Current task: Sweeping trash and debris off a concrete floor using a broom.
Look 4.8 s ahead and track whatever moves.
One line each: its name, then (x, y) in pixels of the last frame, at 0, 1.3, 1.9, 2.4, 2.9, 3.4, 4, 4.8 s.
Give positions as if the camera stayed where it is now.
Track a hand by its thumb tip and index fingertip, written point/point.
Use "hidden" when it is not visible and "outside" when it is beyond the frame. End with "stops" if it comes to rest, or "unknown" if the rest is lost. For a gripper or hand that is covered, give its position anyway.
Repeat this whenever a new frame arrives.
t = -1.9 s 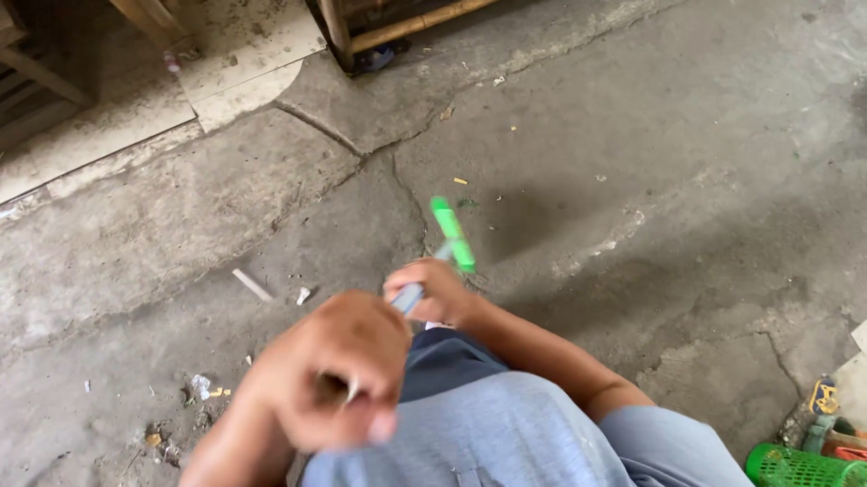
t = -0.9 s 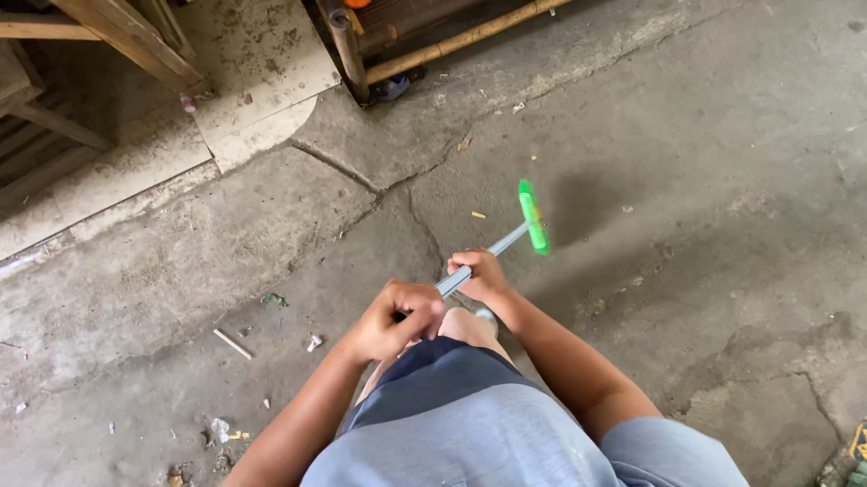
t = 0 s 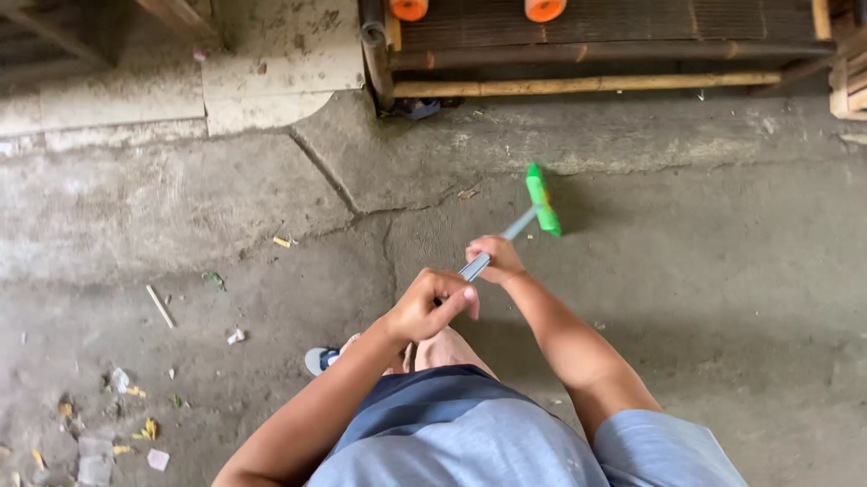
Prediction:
broom with green head and striped handle: (512, 233) outside outside outside outside outside outside outside
left hand: (473, 296)/(471, 315) outside outside outside outside outside outside unknown
right hand: (470, 256)/(480, 259) outside/(109, 484) outside outside outside outside outside outside

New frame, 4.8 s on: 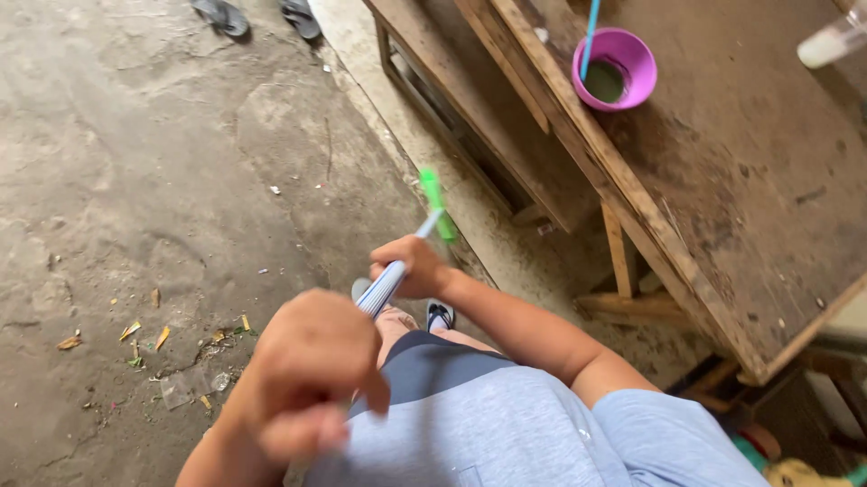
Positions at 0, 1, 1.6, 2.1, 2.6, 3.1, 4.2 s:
broom with green head and striped handle: (421, 233) (215, 76) outside outside (76, 22) outside (208, 275)
left hand: (347, 429)/(362, 414) (153, 56)/(181, 94) outside outside outside outside (96, 66)/(122, 94)
right hand: (374, 271)/(394, 270) (239, 154)/(255, 151) (236, 33)/(240, 26) (146, 40)/(167, 42) (170, 145)/(174, 140) (155, 143)/(143, 138) (282, 252)/(277, 258)

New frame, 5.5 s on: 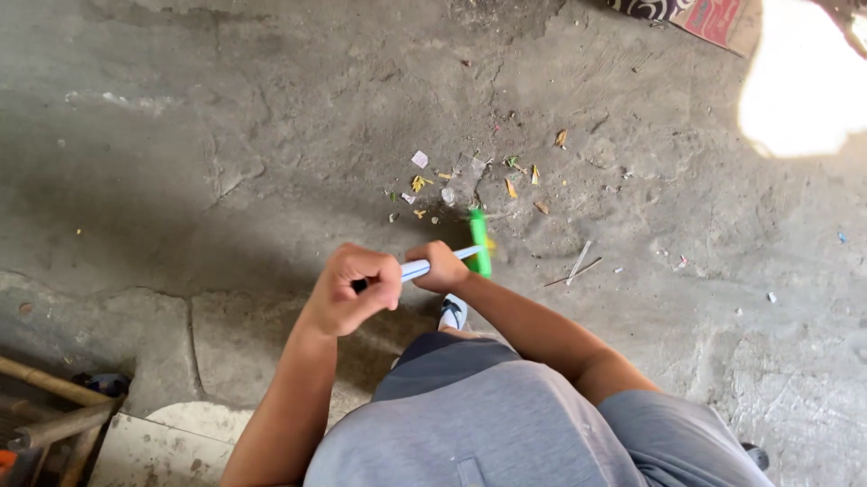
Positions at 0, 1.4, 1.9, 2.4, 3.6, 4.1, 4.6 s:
broom with green head and striped handle: (461, 254) (271, 57) (397, 109) (334, 9) outside outside outside
small pile of leaves, straws and wrapper scraps: (474, 183) (474, 183) (426, 21) outside outside outside outside
left hand: (403, 292)/(387, 302) (229, 65)/(220, 78) (253, 35)/(259, 79) (359, 5)/(342, 15) outside outside outside
right hand: (406, 283)/(402, 275) (252, 130)/(255, 124) (369, 152)/(371, 147) (363, 95)/(356, 103) (373, 20)/(376, 14) outside outside

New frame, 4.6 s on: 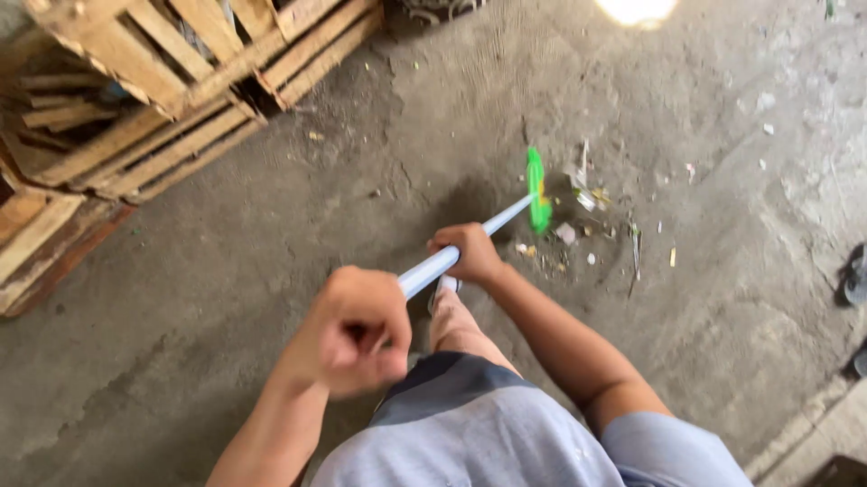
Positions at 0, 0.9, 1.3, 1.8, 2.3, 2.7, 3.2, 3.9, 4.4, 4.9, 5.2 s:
broom with green head and striped handle: (488, 227) (455, 74) (435, 47) (498, 112) (624, 122) (670, 128) (802, 17) outside outside outside outside
small pile of leaves, straws and wrapper scraps: (580, 210) (624, 185) (624, 185) (624, 185) (624, 185) (624, 185) outside outside (711, 95) stops
left hand: (407, 371)/(390, 351) (330, 117)/(297, 133) outside/(338, 1) outside (562, 56)/(559, 33) outside outside outside outside outside outside
right hand: (429, 253)/(443, 253) (384, 147)/(394, 147) (379, 109)/(374, 99) (460, 113)/(464, 124) (568, 131)/(554, 152) (596, 119)/(583, 145) (727, 21)/(706, 41) outside/(784, 5) (786, 126)/(780, 134) outside outside/(858, 226)

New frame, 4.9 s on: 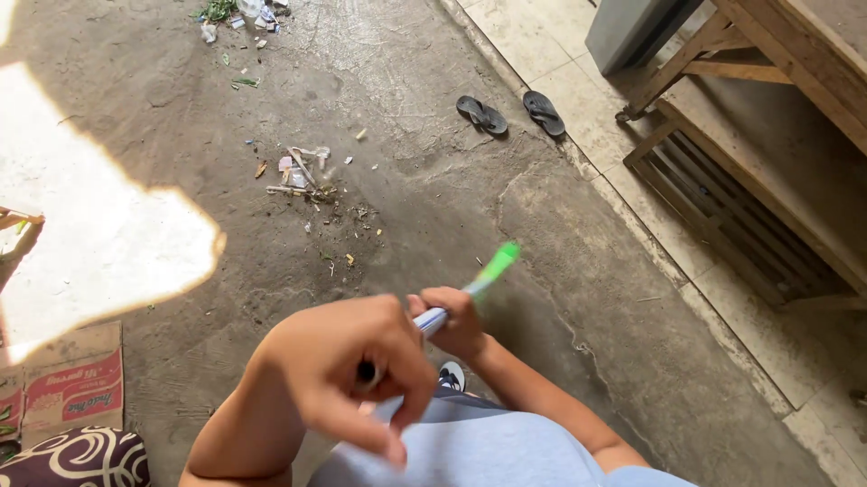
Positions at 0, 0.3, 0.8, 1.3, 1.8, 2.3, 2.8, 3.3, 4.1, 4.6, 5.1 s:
broom with green head and striped handle: (467, 291) (519, 271) (369, 50) (421, 22) (347, 34) (363, 182) (322, 170) (264, 120) (175, 186) outside outside
left hand: (395, 451)/(388, 417) (461, 252)/(445, 265) (388, 100)/(379, 104) outside/(393, 27) (447, 8)/(427, 32) (435, 145)/(424, 180) (394, 71)/(408, 124) (298, 50)/(308, 88) (140, 195)/(174, 220) outside outside
right hand: (412, 297)/(435, 311) (467, 266)/(478, 277) (368, 114)/(379, 118) (384, 87)/(395, 85) (345, 135)/(363, 123) (404, 254)/(394, 262) (380, 259)/(372, 259) (325, 201)/(324, 194) (236, 254)/(230, 258) (85, 394)/(97, 374) outside

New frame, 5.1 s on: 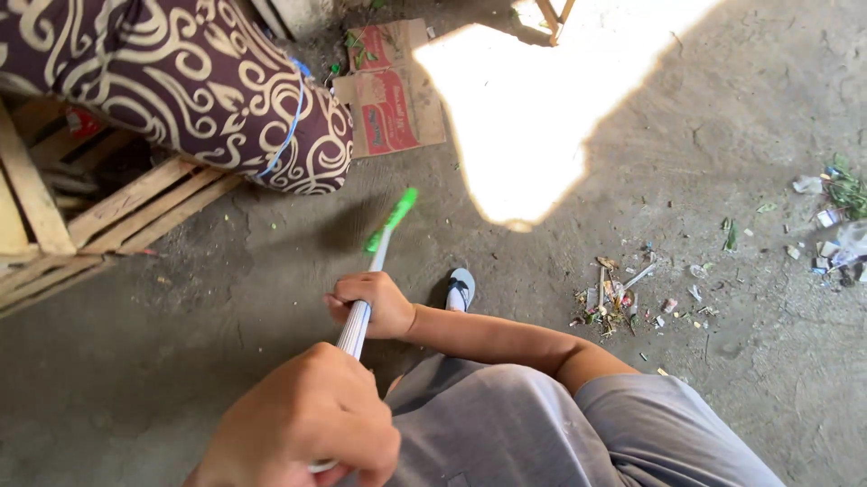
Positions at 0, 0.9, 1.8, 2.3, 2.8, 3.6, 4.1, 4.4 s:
broom with green head and striped handle: (375, 266) (489, 95) (619, 14) (779, 72) (848, 231) outside outside outside
small pile of leaves, straws and wrapper scraps: (620, 298) (620, 298) (620, 298) (620, 298) (620, 298) (620, 298) (620, 298) outside
left hand: (363, 483)/(350, 465) (402, 143)/(404, 118) outside outside/(735, 10) outside outside outside outside
right hand: (331, 297)/(355, 300) (413, 150)/(413, 138) (531, 47)/(534, 50) (688, 72)/(691, 81) (752, 186)/(739, 206) outside outside outside

